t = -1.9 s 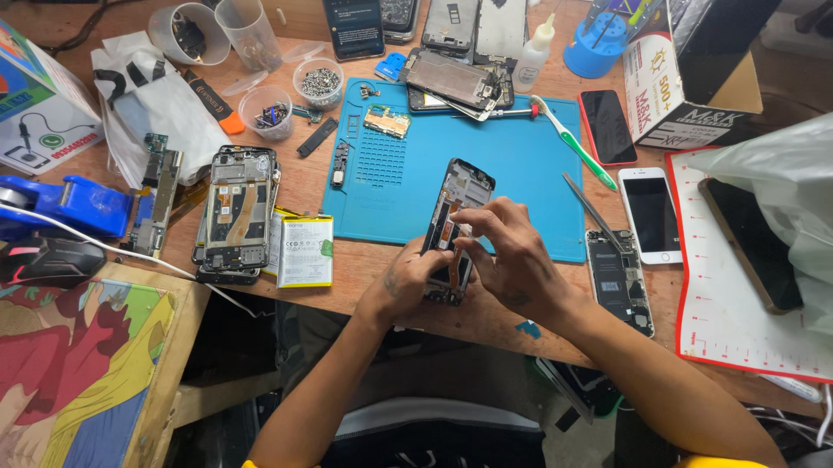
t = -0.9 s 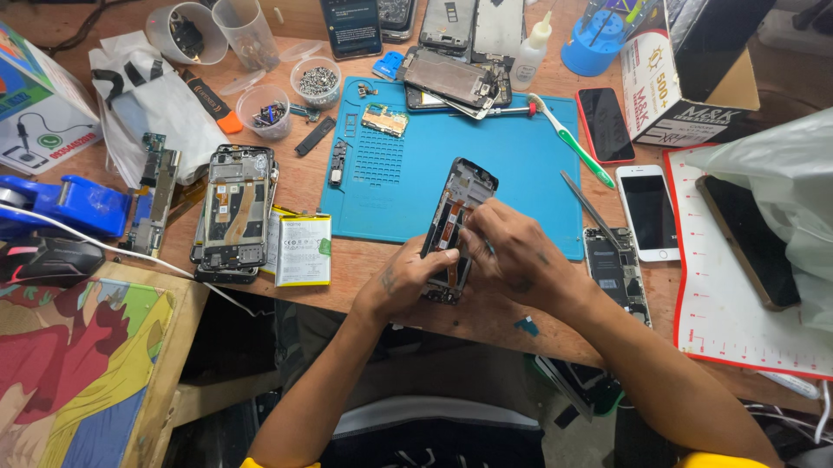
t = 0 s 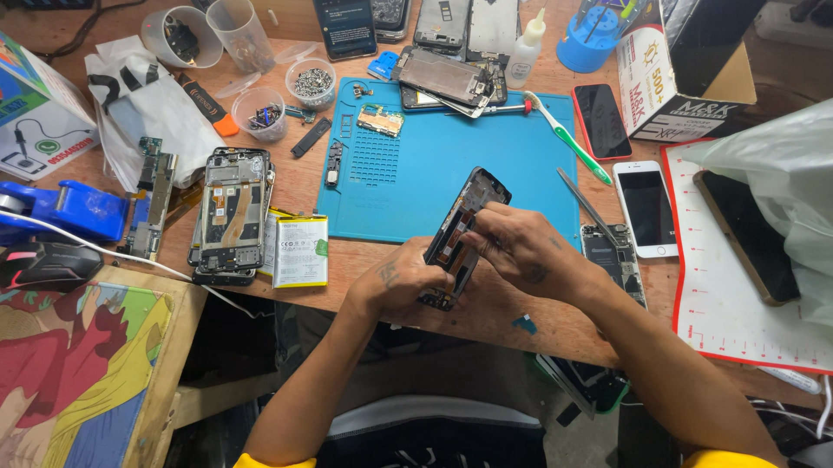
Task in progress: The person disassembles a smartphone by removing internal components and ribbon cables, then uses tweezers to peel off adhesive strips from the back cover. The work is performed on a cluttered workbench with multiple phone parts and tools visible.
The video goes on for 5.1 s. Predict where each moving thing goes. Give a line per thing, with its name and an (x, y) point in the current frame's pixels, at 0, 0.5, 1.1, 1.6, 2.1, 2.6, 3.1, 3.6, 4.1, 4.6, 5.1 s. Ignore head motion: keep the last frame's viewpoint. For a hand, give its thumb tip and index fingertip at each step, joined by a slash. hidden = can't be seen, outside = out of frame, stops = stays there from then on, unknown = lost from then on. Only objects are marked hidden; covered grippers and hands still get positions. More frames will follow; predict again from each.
opened black smartphone chassis: (462, 238) (458, 234) (450, 231) (458, 228) (432, 210) (433, 202) (429, 199) (412, 191) stops
clear plastic film: (466, 242) (471, 239) (475, 233) (511, 234) (586, 180) (651, 358) hidden hidden hidden hidden hidden
long orange ribbon cable: (458, 257) (456, 244) (453, 243) (459, 239) (441, 223) (445, 212) (442, 208) (427, 201) stops
left hand: (447, 281)/(465, 271) (437, 275)/(458, 269) (434, 275)/(459, 264) (439, 270)/(465, 261) (444, 248)/(458, 237) (447, 230)/(462, 221) (441, 217)/(459, 215) (405, 199)/(438, 199) stops
right hand: (465, 241)/(489, 242) (473, 238)/(497, 240) (476, 234)/(502, 241) (513, 226)/(540, 239) (561, 198)/(584, 155) (658, 380)/(665, 397) (598, 370)/(626, 341) (632, 360)/(640, 338) (631, 367)/(632, 351) (614, 413)/(598, 401) (560, 289)/(576, 272)

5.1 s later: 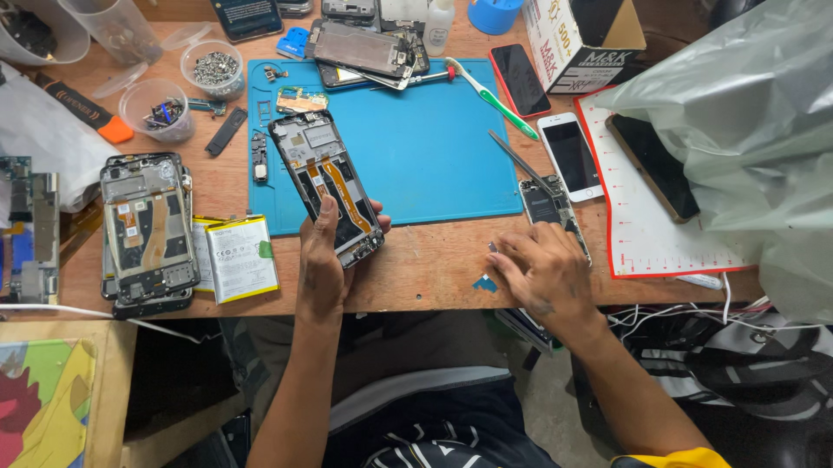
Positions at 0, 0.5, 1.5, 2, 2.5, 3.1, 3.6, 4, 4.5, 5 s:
opened black smartphone chassis: (327, 186) (323, 184) (319, 189) (319, 191) (321, 190) (324, 197) (337, 198) stops
long orange ribbon cable: (345, 194) (341, 193) (337, 196) (337, 198) (338, 199) (341, 205) (353, 209) stops
left hand: (326, 198)/(360, 192) (323, 198)/(357, 193) (311, 200)/(352, 195) (315, 202)/(354, 199) (281, 205)/(348, 190) (293, 209)/(352, 196) (298, 205)/(362, 196) stops
right hand: (491, 258)/(504, 240) (526, 224)/(534, 218) (406, 258)/(414, 239) (404, 244)/(410, 242) (540, 343)/(532, 338) (556, 362)/(544, 359) (446, 253)/(443, 240) (352, 176)/(349, 161) (354, 176)/(350, 169) (362, 187)/(361, 178)

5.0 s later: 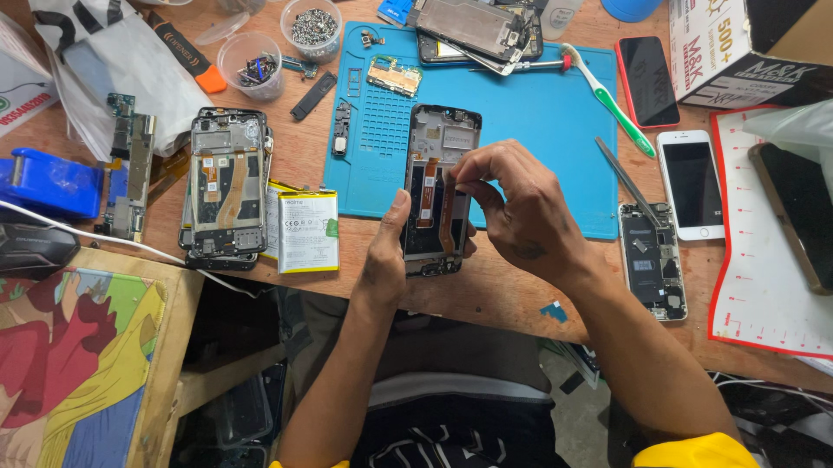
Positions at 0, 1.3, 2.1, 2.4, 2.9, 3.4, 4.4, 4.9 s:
opened black smartphone chassis: (440, 191) (428, 197) (428, 196) (429, 192) (405, 189) (411, 192) stops
small charging port circuit board: hidden (452, 261) (447, 263) (444, 263) (434, 253) (437, 257) stops
left hand: (399, 195)/(460, 197) (399, 195)/(438, 180) (403, 201)/(445, 199) (402, 200)/(448, 198) (378, 197)/(418, 179) (385, 198)/(425, 180) stops
right hand: (463, 186)/(468, 178) (455, 224)/(451, 190) (449, 226)/(451, 217) (451, 223)/(448, 215) (454, 246)/(464, 228) (454, 252)/(460, 250) (456, 255)/(461, 247) (456, 256)/(459, 242)

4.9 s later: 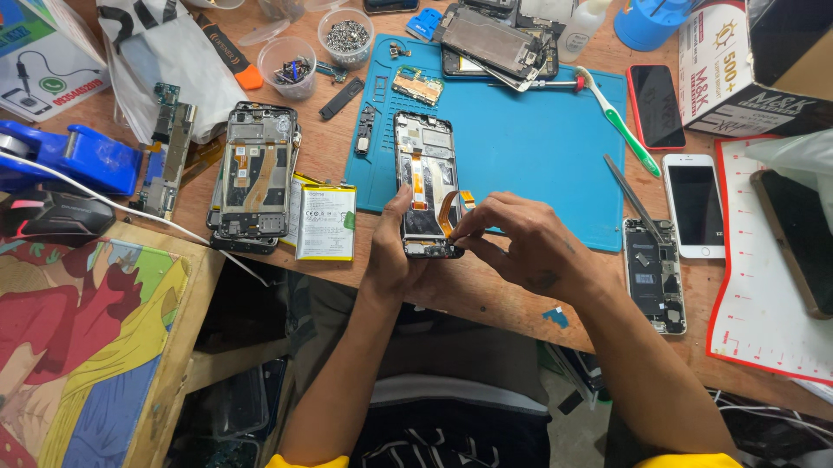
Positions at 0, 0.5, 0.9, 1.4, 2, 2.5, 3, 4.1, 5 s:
opened black smartphone chassis: (428, 186) (426, 183) (417, 180) (417, 181) (427, 182) (438, 187) (435, 180) (410, 171) (409, 174)
long orange ribbon cable: (448, 200) (446, 196) (441, 198) (447, 194) (450, 194) (452, 209) (463, 190) (471, 160) (471, 160)
small charging port circuit board: (446, 250) (444, 248) (441, 244) (441, 243) (443, 245) (447, 255) (447, 249) (432, 239) (429, 236)
left hand: (401, 188)/(441, 176) (403, 190)/(443, 181) (402, 190)/(437, 181) (402, 190)/(440, 183) (402, 190)/(439, 178) (417, 190)/(463, 205) (410, 187)/(456, 189) (378, 181)/(435, 178) (378, 176)/(429, 173)
right hand: (462, 244)/(466, 230) (458, 240)/(463, 227) (457, 240)/(460, 230) (458, 239)/(458, 226) (455, 234)/(452, 224) (461, 230)/(462, 221) (478, 214)/(484, 199) (443, 255)/(447, 235) (435, 252)/(435, 238)

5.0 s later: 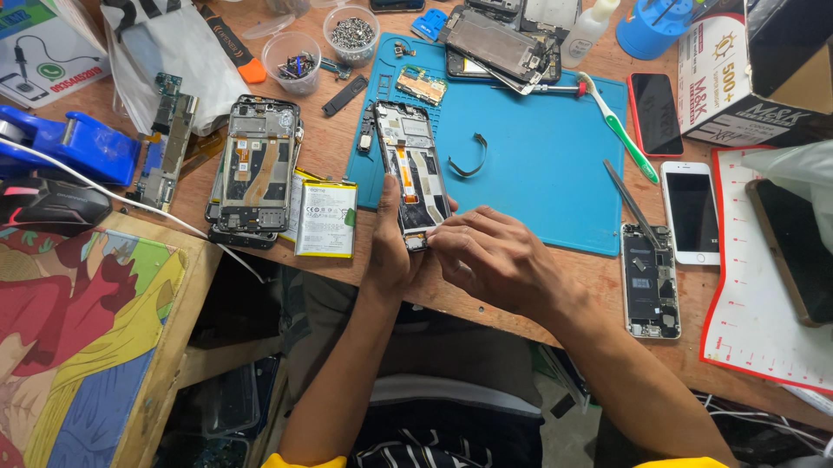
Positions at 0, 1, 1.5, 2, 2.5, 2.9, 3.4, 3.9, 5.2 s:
opened black smartphone chassis: (413, 177) (420, 179) (425, 179) (427, 180) (416, 173) (416, 174) (424, 174) (407, 168) (395, 171)
small charging port circuit board: (431, 239) (435, 246) (444, 249) (445, 250) (483, 206) (492, 199) (495, 213) (521, 198) (480, 187)
thin antenna wire: hidden hidden hidden hidden hidden hidden (473, 210) (483, 195) (486, 150)
left hand: (382, 178)/(432, 176) (388, 181)/(425, 169) (393, 184)/(435, 178) (394, 185)/(438, 180) (382, 177)/(438, 176) (383, 181)/(445, 169) (395, 180)/(448, 184) (387, 180)/(436, 180) (379, 180)/(421, 166)
right hand: (438, 255)/(439, 241) (435, 265)/(442, 242) (436, 261)/(446, 229) (438, 264)/(447, 229) (482, 212)/(507, 179) (499, 190)/(519, 161) (500, 198)/(505, 170) (520, 186)/(528, 165) (526, 165)/(533, 153)

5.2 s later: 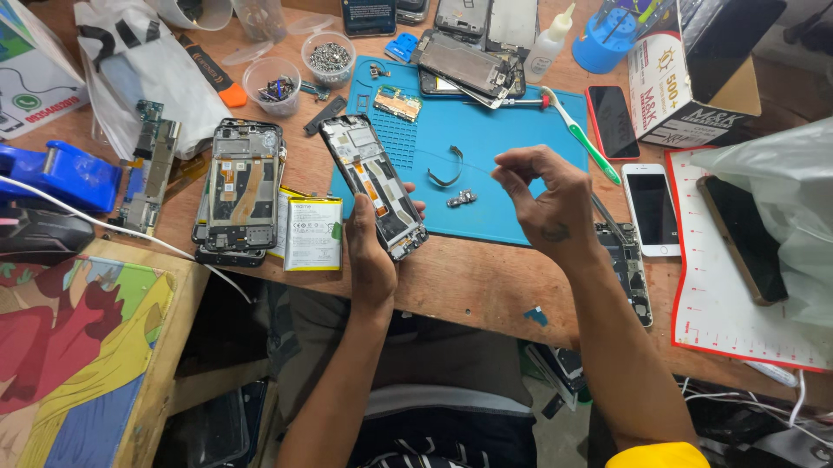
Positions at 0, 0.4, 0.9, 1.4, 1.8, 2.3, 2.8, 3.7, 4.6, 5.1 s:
opened black smartphone chassis: (372, 187) (377, 184) (380, 191) (376, 187) (390, 188) (407, 193) (454, 215) (417, 192) (414, 182) (418, 183)
left hand: (357, 198)/(398, 181) (359, 191)/(407, 184) (360, 198)/(407, 191) (351, 194)/(399, 177) (355, 194)/(412, 180) (375, 195)/(424, 189) (425, 208)/(468, 211) (397, 201)/(429, 179) (431, 231)/(408, 160) (445, 237)/(411, 161)
right hand: (497, 172)/(503, 161) (729, 147)/(747, 145) (663, 19)/(680, 4) unknown

